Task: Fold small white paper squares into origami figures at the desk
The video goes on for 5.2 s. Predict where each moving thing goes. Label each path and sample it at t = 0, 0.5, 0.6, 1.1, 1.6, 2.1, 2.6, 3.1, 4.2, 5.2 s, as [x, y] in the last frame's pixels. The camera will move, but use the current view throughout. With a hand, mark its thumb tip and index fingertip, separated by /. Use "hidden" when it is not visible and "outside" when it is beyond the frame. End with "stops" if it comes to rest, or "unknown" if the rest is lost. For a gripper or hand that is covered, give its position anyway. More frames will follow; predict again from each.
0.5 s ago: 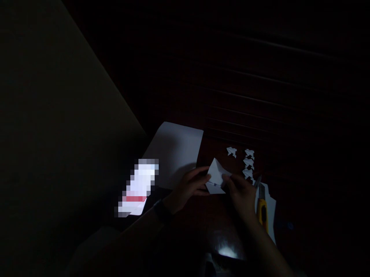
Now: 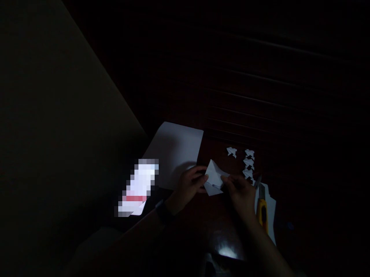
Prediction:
white folded origami paper: [215, 178] [216, 181] [216, 181] [218, 191] [220, 192] [219, 196] [217, 194] [213, 195] [216, 192] [214, 188]
left hand: [208, 176]/[209, 169] [208, 179]/[211, 172] [208, 178]/[211, 173] [212, 184]/[216, 181] [213, 187]/[216, 185] [215, 190]/[217, 189] [213, 187]/[215, 189] [209, 185]/[212, 187] [214, 188]/[218, 187] [211, 181]/[212, 188]
right hand: [226, 178]/[226, 177] [227, 178]/[227, 179] [226, 178]/[228, 176] [223, 182]/[225, 175] [225, 188]/[227, 181] [220, 190]/[222, 185] [221, 188]/[222, 176] [219, 184]/[221, 174] [221, 183]/[225, 169] [220, 182]/[219, 186]

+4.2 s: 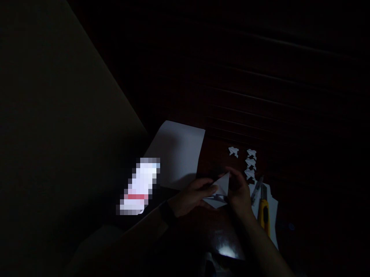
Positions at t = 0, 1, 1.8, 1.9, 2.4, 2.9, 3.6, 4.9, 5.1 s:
white folded origami paper: [219, 192] [216, 188] [217, 189] [217, 189] [216, 190] [217, 189] [217, 189] [215, 182] [214, 184]
left hand: [217, 188]/[220, 187] [213, 181]/[214, 188] [214, 188]/[215, 185] [214, 188]/[215, 184] [214, 186]/[216, 185] [215, 188]/[216, 183] [215, 190]/[215, 183] [210, 178]/[214, 178] [210, 178]/[214, 176]
right hand: [223, 183]/[227, 169] [223, 182]/[221, 186] [226, 180]/[222, 191] [226, 180]/[222, 191] [226, 182]/[223, 193] [227, 183]/[220, 186] [219, 187]/[219, 184] [228, 179]/[231, 173] [226, 181]/[225, 175]

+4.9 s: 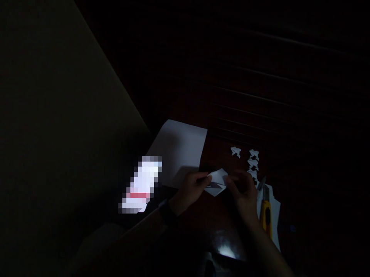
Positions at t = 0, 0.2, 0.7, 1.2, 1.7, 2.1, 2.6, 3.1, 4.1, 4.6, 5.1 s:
white folded origami paper: [216, 182] [216, 184] [216, 190] [215, 192] [213, 191] [212, 191] [215, 190] [216, 192] [212, 189] [213, 188] [214, 186]
left hand: [212, 178]/[216, 179] [212, 178]/[215, 176] [213, 182]/[219, 177] [212, 186]/[220, 180] [209, 184]/[218, 178] [208, 183]/[217, 178] [215, 186]/[219, 179] [215, 187]/[220, 181] [214, 184]/[216, 178] stops
right hand: [230, 180]/[233, 173] [228, 181]/[227, 176] [225, 185]/[225, 181] [226, 185]/[224, 182] [221, 189]/[221, 183] [220, 189]/[220, 182] [221, 185]/[223, 182] [225, 182]/[220, 183] [220, 186]/[219, 179] [220, 188]/[221, 180] [230, 180]/[222, 184]

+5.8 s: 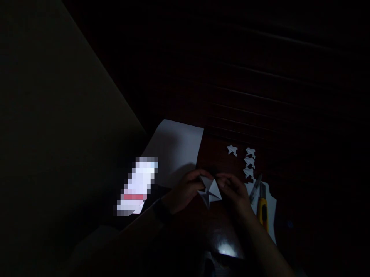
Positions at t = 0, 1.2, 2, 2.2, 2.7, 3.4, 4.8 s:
right hand: [222, 182]/[219, 177] [220, 187]/[221, 181] [218, 183]/[218, 182] [220, 182]/[220, 180] [218, 183]/[217, 179] [223, 181]/[218, 178] [218, 188]/[213, 185]

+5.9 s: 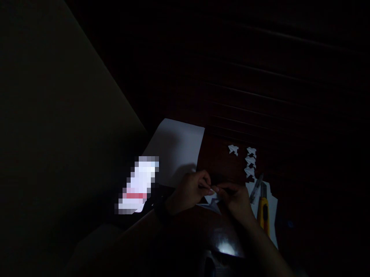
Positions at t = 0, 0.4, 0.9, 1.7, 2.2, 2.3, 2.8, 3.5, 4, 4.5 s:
white folded origami paper: [212, 199] [213, 197] [213, 198] [211, 199] [211, 198] [211, 198] [209, 188] [212, 187] stops
left hand: [214, 193]/[211, 186] [214, 193]/[209, 186] [215, 197]/[212, 188] [214, 192]/[210, 193] [215, 196]/[212, 198] [215, 196]/[212, 199] [211, 183]/[209, 187] [211, 182]/[213, 177] [209, 185]/[212, 184] [209, 184]/[211, 186]
right hand: [216, 188]/[214, 188] [221, 184]/[216, 188] [218, 187]/[216, 191] [215, 188]/[212, 190] [216, 188]/[214, 192] [216, 187]/[214, 188] [215, 191]/[215, 183] [217, 189]/[215, 186] [216, 200]/[213, 186] [218, 194]/[215, 190]

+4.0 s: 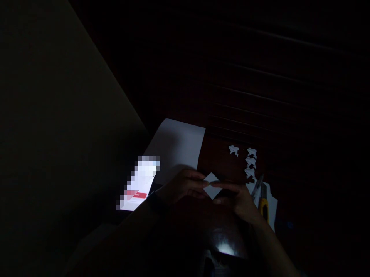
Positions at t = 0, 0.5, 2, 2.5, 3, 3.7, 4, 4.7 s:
left hand: [209, 185]/[211, 184] [209, 184]/[211, 186] [213, 187]/[212, 185] [211, 181]/[215, 180] [212, 183]/[213, 177] [209, 181]/[211, 178] [217, 191]/[218, 178] [211, 184]/[216, 184]
right hand: [216, 200]/[213, 186] [218, 194]/[215, 190] [221, 186]/[221, 186] [217, 191]/[217, 189] [218, 189]/[217, 183] [214, 192]/[211, 182] [220, 186]/[217, 183] [218, 189]/[219, 179]

